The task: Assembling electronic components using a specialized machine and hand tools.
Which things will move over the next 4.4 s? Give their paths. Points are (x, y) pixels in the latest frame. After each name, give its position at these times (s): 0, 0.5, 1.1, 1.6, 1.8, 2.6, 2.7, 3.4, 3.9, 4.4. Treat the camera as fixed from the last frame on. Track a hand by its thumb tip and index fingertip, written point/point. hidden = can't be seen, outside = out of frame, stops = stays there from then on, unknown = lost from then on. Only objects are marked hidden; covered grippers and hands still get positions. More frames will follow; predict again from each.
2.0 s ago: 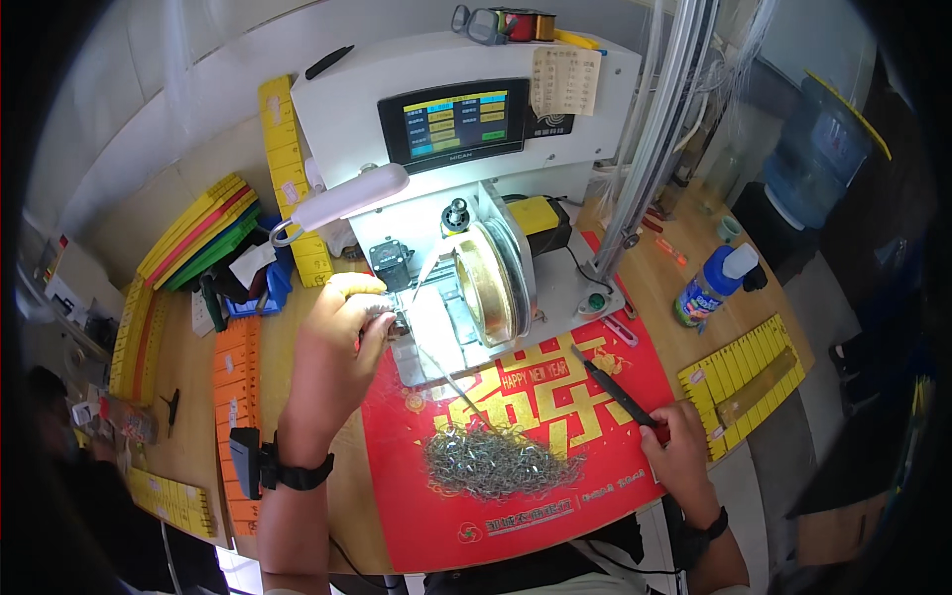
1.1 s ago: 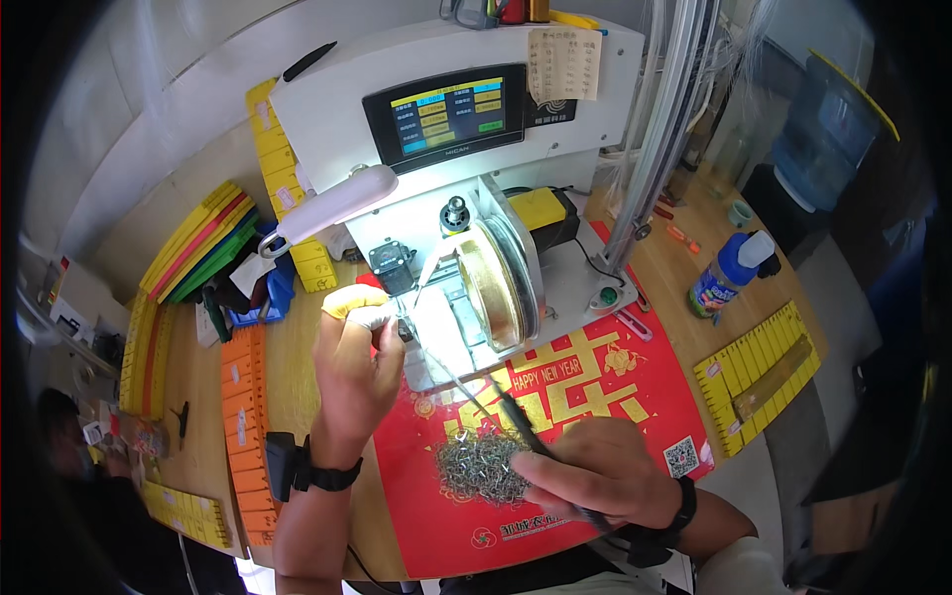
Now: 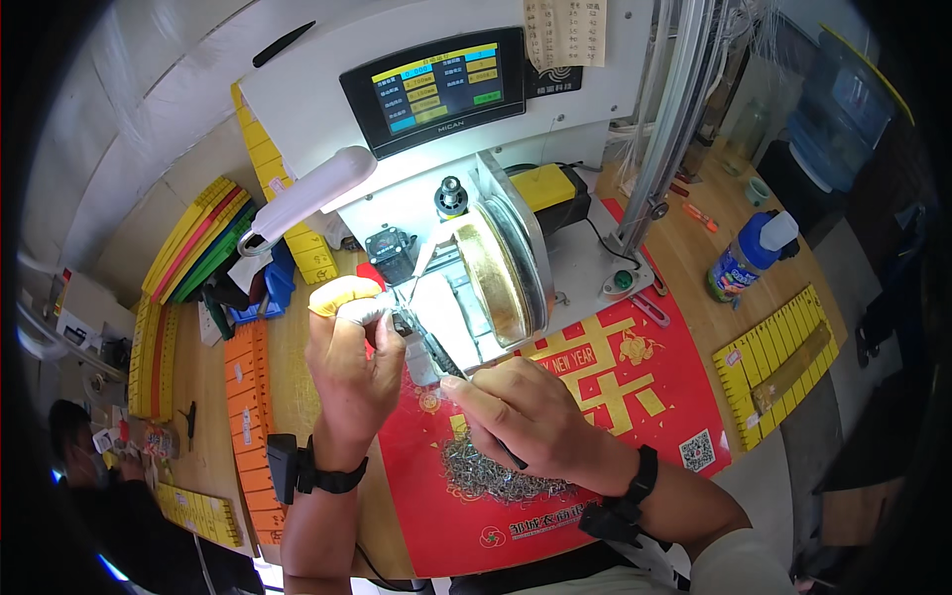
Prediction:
black thread snips: (449, 372) (460, 398) (659, 378) stops
small white glue bottle with blue nozzle: (778, 231) (778, 231) (778, 231) (778, 231) (778, 231) (778, 231) (778, 231) (773, 228) (593, 346) (543, 358)
left hand: (384, 319)/(379, 305) (367, 318)/(365, 307) (282, 330)/(276, 302) (366, 332)/(367, 329) (371, 326)/(375, 327) (421, 321)/(419, 317) (409, 352)/(407, 341) (440, 383)/(443, 375) (451, 383)/(446, 379) (454, 385)/(448, 386)
right hand: (483, 413)/(452, 383) (489, 445)/(463, 411) (686, 405)/(675, 386) (431, 315)/(425, 320) (427, 299)/(425, 308) (430, 297)/(414, 305) (416, 322)/(405, 333) (770, 222)/(783, 212) (599, 359)/(608, 319) (547, 368)/(554, 339)

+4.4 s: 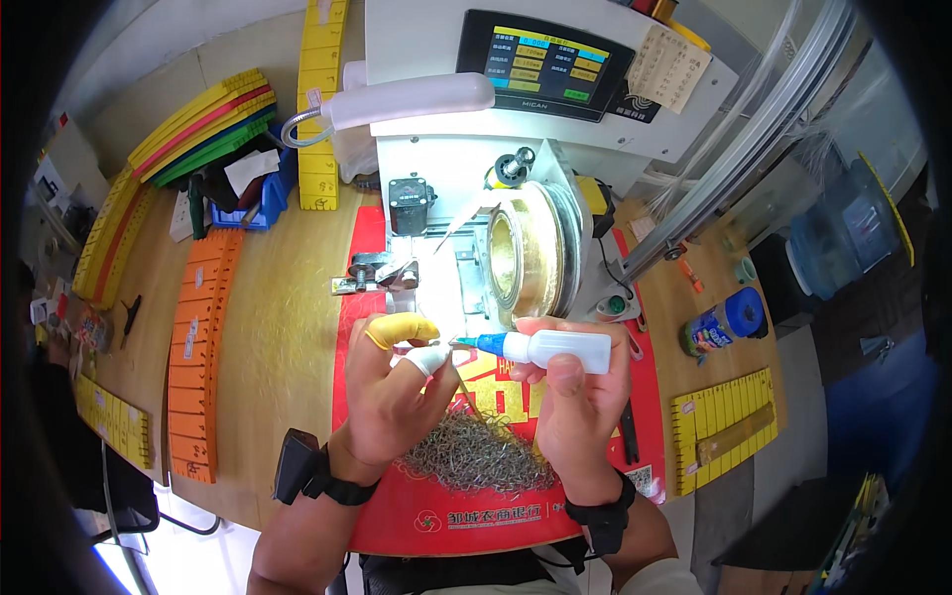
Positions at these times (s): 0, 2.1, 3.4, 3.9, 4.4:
left hand: (439, 355)/(438, 355) (505, 349)/(499, 339) (509, 354)/(493, 343) unknown
right hand: (555, 361)/(565, 336) (665, 396)/(673, 373) unknown

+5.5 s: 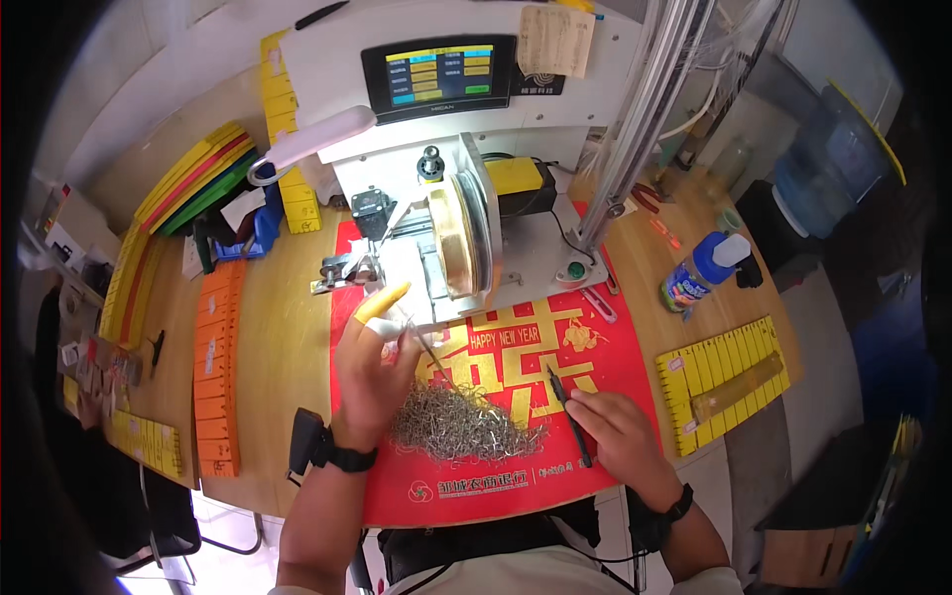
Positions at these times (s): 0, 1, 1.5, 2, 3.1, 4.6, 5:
left hand: (410, 329)/(401, 329) (403, 326)/(401, 319) (423, 263)/(416, 253) (424, 264)/(424, 246) (664, 389)/(697, 352) (630, 392)/(670, 343) (638, 395)/(658, 360)
right hand: (587, 433)/(575, 410) (591, 419)/(582, 397) (565, 327)/(562, 300) (484, 245)/(480, 232) (864, 127)/(849, 138) unknown

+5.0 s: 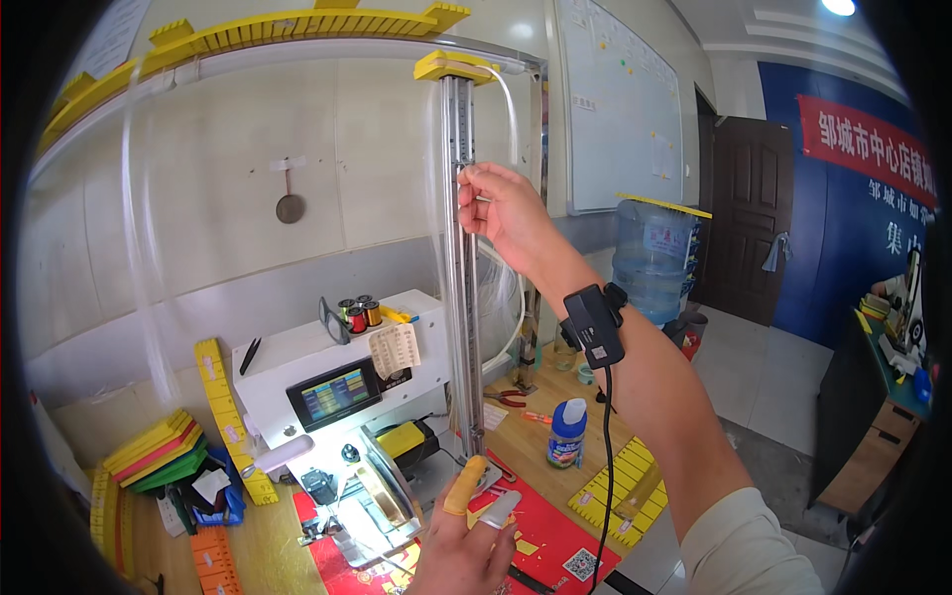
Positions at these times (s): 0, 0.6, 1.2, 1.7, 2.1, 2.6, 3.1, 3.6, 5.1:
left hand: (510, 529)/(507, 508) (504, 533)/(505, 504) (489, 532)/(504, 506) (539, 539)/(540, 519) (547, 549)/(550, 535) (571, 581)/(570, 569) (601, 560)/(614, 538) (598, 552)/(603, 538) outside
right hand: (472, 172)/(463, 183) (477, 166)/(474, 172) (591, 255)/(590, 268) (596, 503)/(594, 508) (566, 544)/(561, 549) (591, 585)/(590, 584) (643, 546)/(643, 548) (632, 561)/(635, 562) outside

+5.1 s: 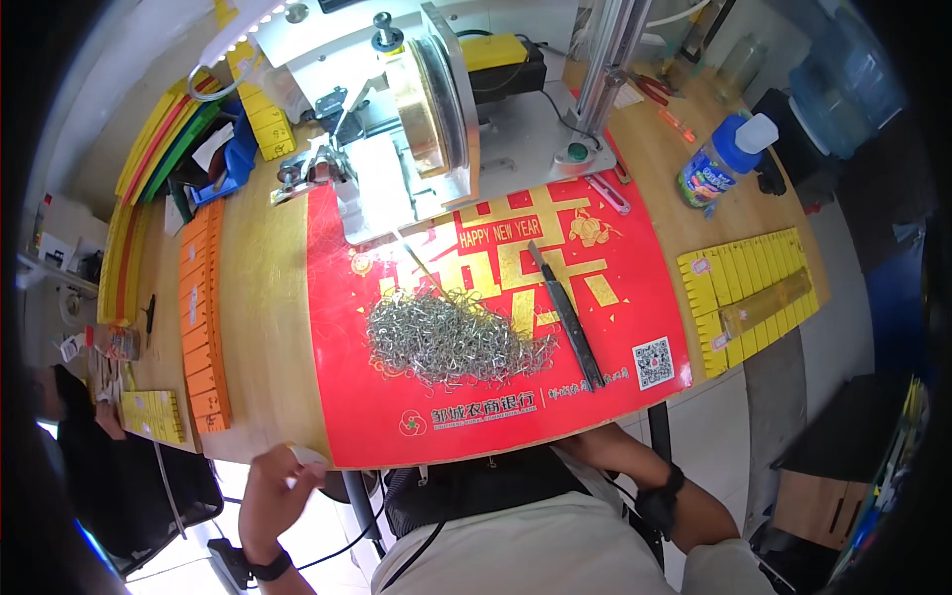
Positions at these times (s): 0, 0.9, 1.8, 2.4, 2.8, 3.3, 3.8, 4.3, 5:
left hand: (324, 479)/(319, 472) (386, 339)/(394, 318) (482, 375)/(458, 309) (500, 374)/(491, 310) (508, 361)/(512, 322) (542, 352)/(546, 331) (541, 348)/(551, 324) (498, 373)/(525, 343) (296, 156)/(294, 148)
right hand: (548, 437)/(541, 412) (598, 390)/(596, 361) (544, 362)/(550, 331) (562, 345)/(562, 329) (567, 333)/(571, 327) (567, 341)/(573, 329) (576, 344)/(588, 335) (523, 392)/(523, 369) (369, 144)/(376, 152)

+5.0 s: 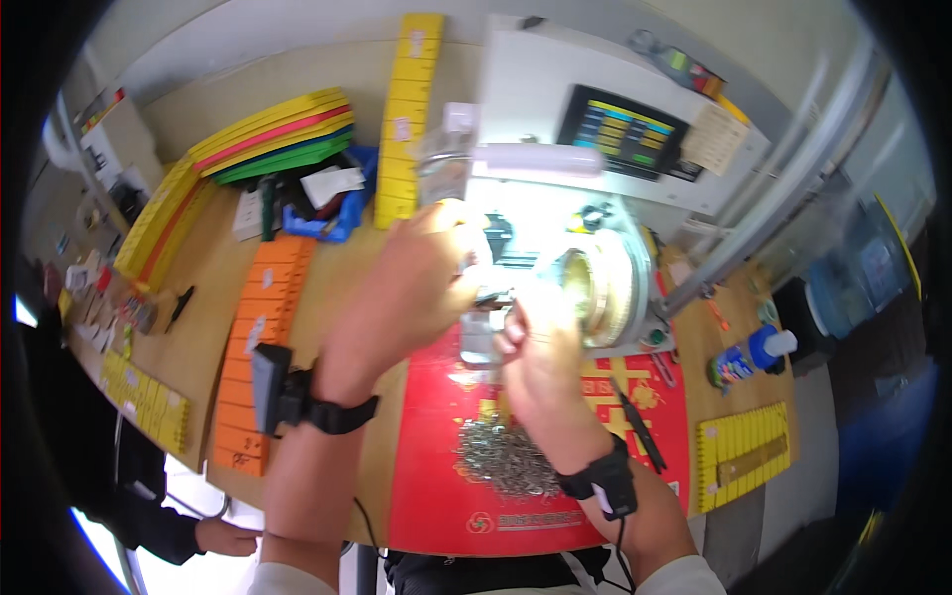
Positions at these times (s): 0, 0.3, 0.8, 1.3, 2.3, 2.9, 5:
left hand: (471, 271)/(467, 261) (491, 265)/(485, 254) (496, 280)/(491, 264) (502, 287)/(500, 273) (444, 342)/(420, 336) (446, 343)/(422, 335) (406, 341)/(413, 327)
right hand: (531, 287)/(533, 297) (547, 300)/(542, 304) (530, 292)/(526, 306) (519, 283)/(514, 295) (508, 292)/(504, 293) (507, 292)/(507, 289) (852, 251)/(845, 243)

